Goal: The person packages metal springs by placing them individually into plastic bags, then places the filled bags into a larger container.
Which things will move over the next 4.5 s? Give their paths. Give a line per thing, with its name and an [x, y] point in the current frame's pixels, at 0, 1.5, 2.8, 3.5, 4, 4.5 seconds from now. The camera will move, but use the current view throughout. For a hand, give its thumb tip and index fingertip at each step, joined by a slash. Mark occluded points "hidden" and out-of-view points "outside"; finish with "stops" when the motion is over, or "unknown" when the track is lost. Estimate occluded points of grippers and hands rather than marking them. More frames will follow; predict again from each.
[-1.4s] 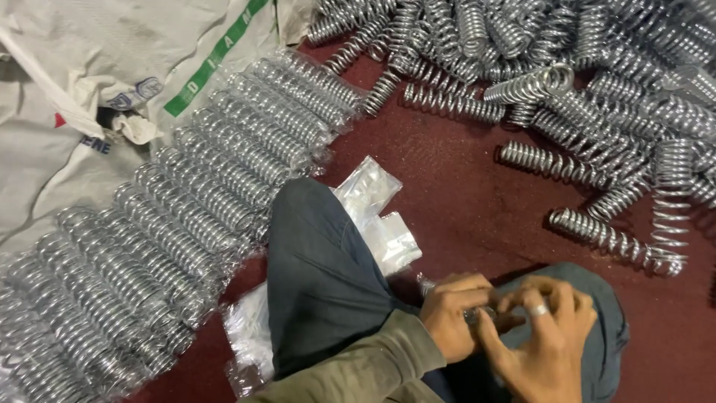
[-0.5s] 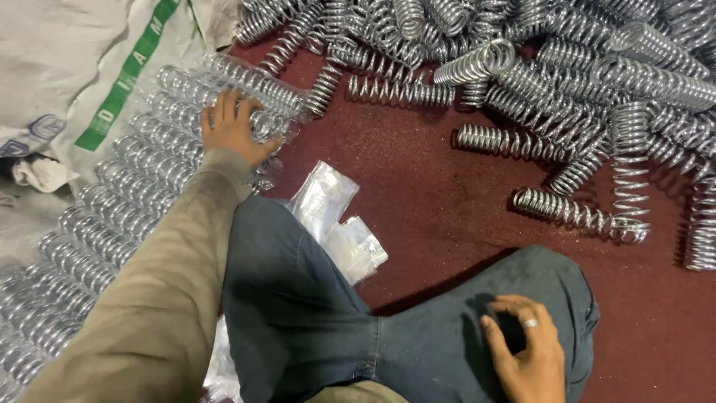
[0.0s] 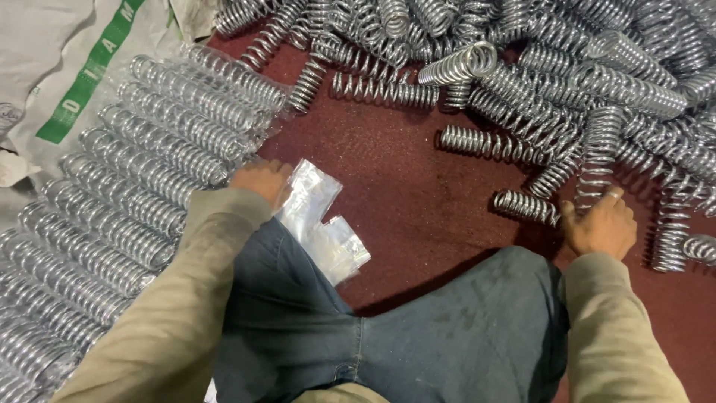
metal coil spring: [599, 162] [389, 282] [398, 256] [396, 251] [402, 258] [397, 275]
clear plastic bag: [300, 201] outside [405, 257] [404, 260] [403, 268] [398, 275]
left hand: [288, 188]/[283, 174] [385, 339]/[391, 340] [377, 243]/[376, 249] [373, 237]/[374, 244] [370, 255]/[365, 261] [391, 293]/[392, 263]
right hand: [565, 202]/[621, 190] [410, 344]/[417, 355] [402, 265]/[396, 263] [403, 275]/[421, 223] [479, 263]/[476, 273] [401, 289]/[407, 262]

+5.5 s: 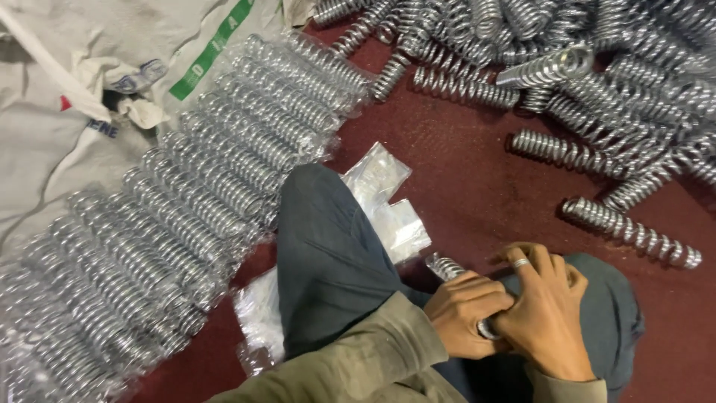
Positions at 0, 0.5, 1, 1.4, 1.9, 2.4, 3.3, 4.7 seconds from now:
metal coil spring: [464, 297] [200, 184] [159, 232] stops
clear plastic bag: [464, 297] [200, 184] [159, 232] stops
metal coil spring: [630, 233] [630, 233] [630, 233] [597, 217] [465, 229] [464, 232] [464, 232] [460, 199]
clear plastic bag: hidden hidden hidden [384, 177] [382, 173] [443, 250] [463, 294] [462, 193]
left hand: [525, 336]/[508, 313] [223, 213]/[255, 211] [214, 262]/[198, 230] [376, 186]/[367, 182] [357, 167]/[360, 167] [451, 221]/[455, 212] [458, 222]/[460, 226] [462, 242]/[440, 223]
right hand: [515, 305]/[494, 266] [504, 287]/[510, 278] [652, 265]/[652, 268] [602, 241]/[624, 219] [467, 247]/[471, 207] [475, 215]/[477, 212] [497, 238]/[498, 245] [438, 272]/[466, 231]

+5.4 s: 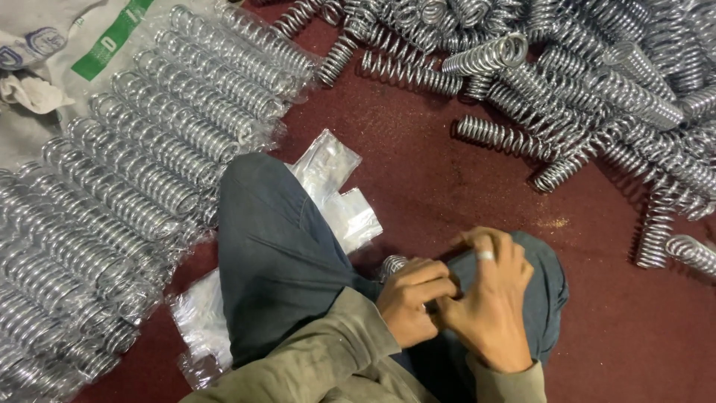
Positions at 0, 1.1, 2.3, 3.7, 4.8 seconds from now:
metal coil spring: [412, 282] [133, 188] [134, 172] stops
clear plastic bag: [412, 282] [133, 188] [134, 172] stops
metal coil spring: [566, 165] [548, 182] [426, 224] [427, 219] [418, 227]
clear plastic bag: hidden hidden [390, 184] [432, 256] [415, 237]
clear plastic bag: hidden hidden hidden [405, 316] [420, 296]
left hand: [454, 296]/[448, 295] [224, 248]/[211, 225] [365, 163]/[377, 153] [422, 198]/[422, 208] [391, 206]/[391, 218]
right hand: [453, 292]/[454, 256] [539, 175]/[557, 195] [401, 233]/[448, 190] [449, 204]/[442, 206] [420, 242]/[437, 203]

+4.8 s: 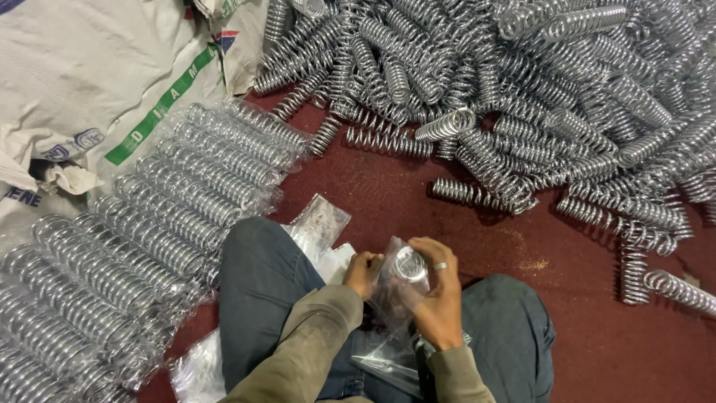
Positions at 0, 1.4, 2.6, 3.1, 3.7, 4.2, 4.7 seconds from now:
metal coil spring: [403, 272] [410, 238] [362, 300] [140, 259] [137, 243] stops
clear plastic bag: [397, 280] [416, 230] [355, 297] [141, 257] [137, 243] stops
metal coil spring: [492, 168] [492, 168] [492, 168] [492, 168] [485, 165] [464, 182] [451, 192]
left hand: [380, 256]/[381, 268] [399, 287]/[385, 257] [391, 324]/[392, 300] [194, 293]/[166, 252] [329, 302]/[324, 289] [329, 303]/[322, 292] [348, 308]/[340, 289]
right hand: [401, 283]/[412, 247] [381, 309]/[404, 271] [400, 346]/[414, 290] [425, 323]/[429, 296] [493, 186]/[516, 181] [480, 201]/[505, 189] [457, 208]/[474, 187]

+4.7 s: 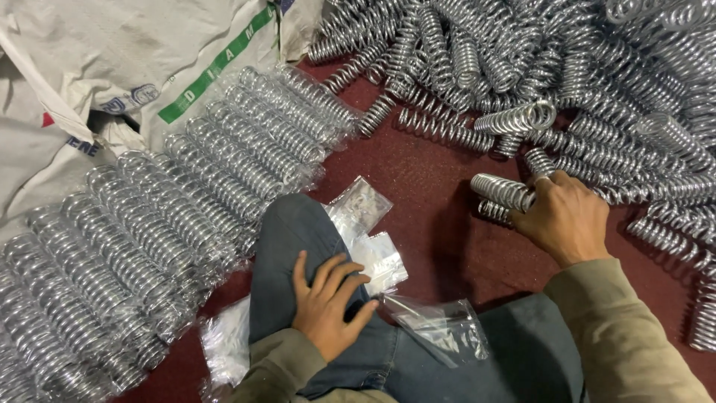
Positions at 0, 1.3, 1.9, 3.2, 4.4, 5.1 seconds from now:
metal coil spring: [509, 195] [454, 263] [454, 263] [454, 263] [442, 269] [447, 261]
clear plastic bag: [439, 328] [396, 309] [428, 393] [466, 287] [460, 255] [449, 267]
left hand: [379, 305]/[372, 283] [357, 295]/[382, 292] [425, 337]/[428, 355] [433, 272]/[437, 276] [434, 286]/[434, 254] [437, 271]/[431, 252]
right hand: [513, 213]/[538, 193] [452, 325]/[441, 332] [458, 329]/[459, 343] [470, 243]/[461, 246] [441, 292]/[441, 275] [465, 274]/[462, 257]

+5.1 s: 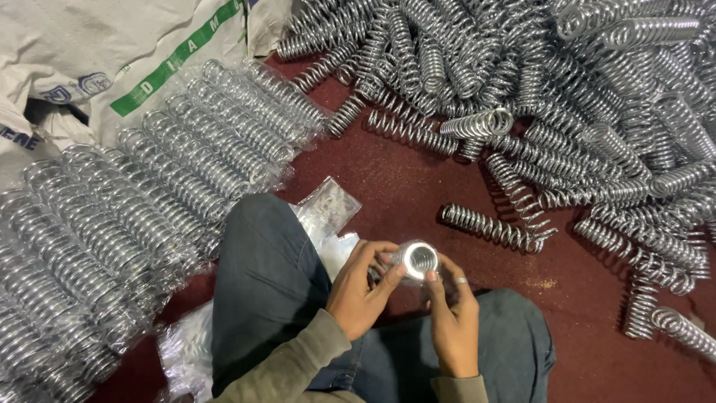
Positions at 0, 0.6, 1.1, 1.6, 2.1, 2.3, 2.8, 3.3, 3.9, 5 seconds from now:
metal coil spring: [412, 262] [406, 268] [412, 308] [409, 294] [392, 325] [370, 288] [159, 197] [149, 185] stops
clear plastic bag: [414, 269] [413, 277] [423, 306] [411, 294] [392, 325] [370, 288] [159, 197] [149, 185] stops
metal coil spring: [491, 228] [491, 228] [491, 228] [491, 228] [491, 228] [491, 228] [491, 228] [475, 246] [400, 291] [417, 278]
clear plastic bag: hidden hidden hidden hidden hidden hidden hidden [320, 215] [326, 211] [384, 321]
left hand: [402, 272]/[398, 254] [409, 247]/[408, 252] [418, 278]/[415, 284] [433, 302]/[429, 293] [423, 344]/[432, 314] [393, 309]/[388, 280] [220, 229]/[197, 201] [306, 223]/[298, 208] [307, 201]/[310, 198] [366, 290]/[368, 284]
right hand: [429, 275]/[427, 258] [441, 286]/[453, 280] [462, 302]/[469, 304] [422, 307]/[427, 285] [431, 335]/[433, 290] [417, 322]/[433, 294] [462, 276]/[472, 257] [474, 261]/[487, 229] [411, 296]/[403, 275] [422, 300]/[446, 265]

